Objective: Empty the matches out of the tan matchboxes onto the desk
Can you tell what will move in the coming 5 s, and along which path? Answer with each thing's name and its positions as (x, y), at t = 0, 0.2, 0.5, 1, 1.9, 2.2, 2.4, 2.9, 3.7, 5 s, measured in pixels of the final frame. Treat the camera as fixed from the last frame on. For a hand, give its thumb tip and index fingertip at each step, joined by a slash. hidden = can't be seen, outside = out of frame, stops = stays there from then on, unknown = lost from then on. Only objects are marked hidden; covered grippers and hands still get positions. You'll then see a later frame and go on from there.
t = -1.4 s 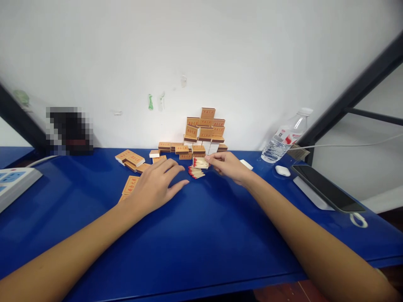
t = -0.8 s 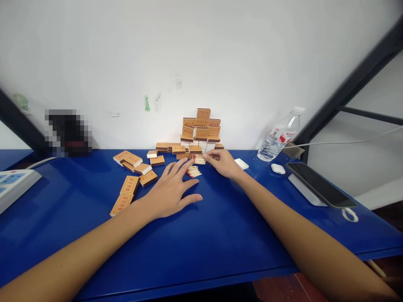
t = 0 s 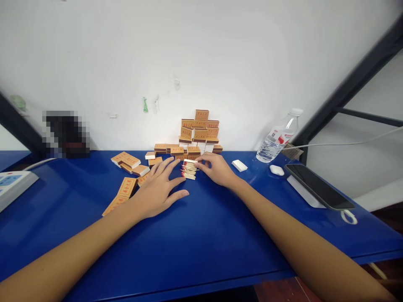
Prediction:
white matchbox tray: (190, 161) (190, 161) (190, 162) (192, 160) (227, 148) (238, 164) (238, 163) (239, 163) (249, 167) (248, 172)
white matchbox tray: (239, 165) (239, 165) (239, 165) (239, 165) (239, 165) (239, 165) (239, 165) (242, 170) (246, 170) (241, 167)
left hand: (187, 192)/(187, 181) (188, 194)/(187, 182) (188, 196)/(187, 184) (188, 196)/(187, 184) (154, 164)/(139, 168) (151, 165)/(136, 170) (151, 166)/(135, 172) (149, 166)/(131, 172) (151, 165)/(134, 168) (150, 165)/(133, 168)
right hand: (195, 164)/(194, 165) (195, 163)/(194, 164) (195, 165)/(193, 163) (197, 164)/(194, 160) (233, 146)/(233, 152) (241, 159)/(250, 165) (235, 168)/(240, 164) (239, 169)/(246, 168) (241, 153)/(249, 168) (246, 180)/(259, 180)

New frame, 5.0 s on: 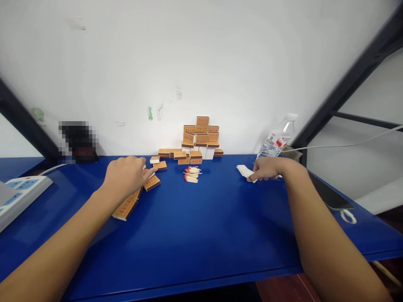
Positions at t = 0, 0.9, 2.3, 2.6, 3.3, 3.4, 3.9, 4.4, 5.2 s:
white matchbox tray: (249, 174) (261, 173) stops
white matchbox tray: (242, 169) (255, 171) stops
tan matchbox sleeve: hidden hidden (149, 174) (151, 169) (182, 176) (182, 175) (179, 173) (182, 172) (198, 163)
white matchbox tray: hidden hidden hidden hidden hidden hidden hidden (171, 178) (179, 170)
bunch of red-tipped matches: hidden hidden hidden hidden hidden hidden hidden (171, 178) (179, 170)
left hand: (156, 169)/(139, 172) (154, 169)/(140, 170) (143, 179)/(149, 174) (152, 174)/(150, 166) (180, 183)/(179, 172) (180, 183)/(178, 173) (178, 179)/(176, 170) (181, 181)/(179, 170) (179, 177)/(175, 168)
right hand: (248, 182)/(260, 181) (255, 173)/(262, 173) unknown

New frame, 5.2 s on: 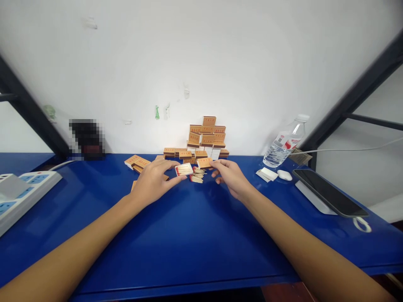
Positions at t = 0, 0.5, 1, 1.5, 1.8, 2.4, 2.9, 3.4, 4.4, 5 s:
tan matchbox sleeve: (204, 163) (204, 162) (222, 155) (238, 151) (233, 154) stops
white matchbox tray: (184, 169) (186, 180) (186, 183) (185, 182) (185, 182) (187, 180) (191, 178) (212, 163) (211, 170) (214, 162)
bunch of red-tipped matches: (184, 169) (187, 180) (186, 182) (186, 181) (185, 182) (187, 180) (190, 179) (212, 163) (209, 175) (209, 172)
left hand: (184, 176)/(180, 168) (186, 187)/(185, 176) (186, 189)/(185, 179) (185, 188)/(184, 177) (185, 188)/(184, 178) (186, 188)/(184, 176) (189, 189)/(188, 175) (188, 187)/(187, 176) (175, 177)/(172, 175) (170, 175)/(163, 172)
right hand: (208, 163)/(209, 168) (208, 161)/(210, 167) (227, 155)/(228, 158) (242, 150)/(244, 152) (238, 152)/(240, 156) (238, 153)/(237, 154) (195, 171)/(199, 182) (213, 161)/(218, 166) (214, 173)/(215, 171) (220, 164)/(220, 164)

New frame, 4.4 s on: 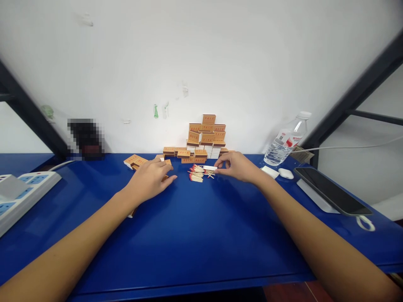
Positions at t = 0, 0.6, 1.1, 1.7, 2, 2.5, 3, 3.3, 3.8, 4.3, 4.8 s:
white matchbox tray: (210, 169) (214, 160) (252, 173) (255, 175) stops
tan matchbox sleeve: hidden hidden (164, 179) (178, 176) (186, 177) (185, 173) (195, 170) (210, 160) (235, 149) stops
white matchbox tray: hidden hidden hidden hidden hidden (174, 178) (181, 174) (180, 170) (180, 172) (182, 175) (192, 182)
bunch of red-tipped matches: hidden hidden hidden hidden hidden (174, 178) (181, 174) (180, 170) (180, 172) (182, 175) (192, 181)
left hand: (175, 176)/(171, 174) (169, 175)/(163, 172) (168, 181)/(163, 179) (183, 182)/(184, 165) (188, 185)/(187, 168) (183, 178)/(182, 169) (184, 181)/(182, 170) (182, 177)/(178, 167) (181, 179)/(178, 168) (183, 183)/(180, 169) (189, 192)/(189, 171)
right hand: (214, 172)/(215, 170) (220, 162)/(220, 163) (257, 168)/(262, 170) (215, 165)/(217, 167) (187, 175)/(194, 171) (193, 168)/(191, 175) (196, 170)/(201, 176) (214, 159)/(217, 163) (240, 147)/(242, 150) (238, 147)/(238, 150) (194, 175)/(197, 182)

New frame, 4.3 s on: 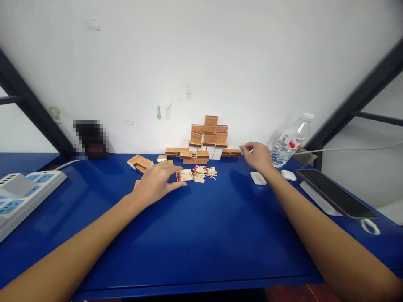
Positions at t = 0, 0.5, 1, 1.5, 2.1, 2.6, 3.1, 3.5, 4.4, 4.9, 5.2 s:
white matchbox tray: (184, 175) (194, 183) (211, 164) (209, 168) (210, 165) (218, 160) (244, 157) (262, 168) hidden hidden hidden
bunch of red-tipped matches: (184, 175) (194, 182) (211, 165) (209, 172) stops
left hand: (185, 184)/(183, 169) (191, 192)/(191, 172) (184, 183)/(179, 175) (182, 181)/(176, 175) (172, 175)/(165, 168) (168, 171)/(168, 162) (166, 170)/(167, 167) (166, 171)/(165, 167) (168, 171)/(166, 160) stops
right hand: (240, 148)/(240, 152) (197, 175)/(199, 183) (213, 160)/(215, 163) (213, 169)/(213, 169) (215, 167)/(216, 166) (223, 162)/(223, 163) (250, 155)/(252, 159) (270, 170)/(271, 173) unknown

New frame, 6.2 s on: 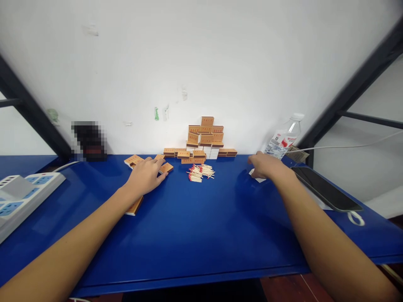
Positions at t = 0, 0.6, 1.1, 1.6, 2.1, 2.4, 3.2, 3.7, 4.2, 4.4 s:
tan matchbox: (166, 169) (189, 177) (185, 173) (190, 172) (189, 175) (186, 175) (191, 188) (187, 193) stops
left hand: (165, 172)/(163, 162) (187, 184)/(191, 166) (184, 179)/(185, 160) (187, 182)/(184, 164) (186, 180)/(184, 171) (187, 185)/(188, 178) (186, 183)/(186, 179) (172, 202)/(170, 197) (169, 193)/(170, 196) (169, 191)/(170, 195)
right hand: (254, 174)/(249, 164) (192, 173)/(194, 170) (193, 168)/(193, 174) (193, 172)/(197, 177) (195, 172)/(195, 174) (197, 172)/(196, 172) (199, 177)/(198, 181) (195, 188)/(193, 186) (197, 199)/(192, 191) (197, 198)/(193, 191)

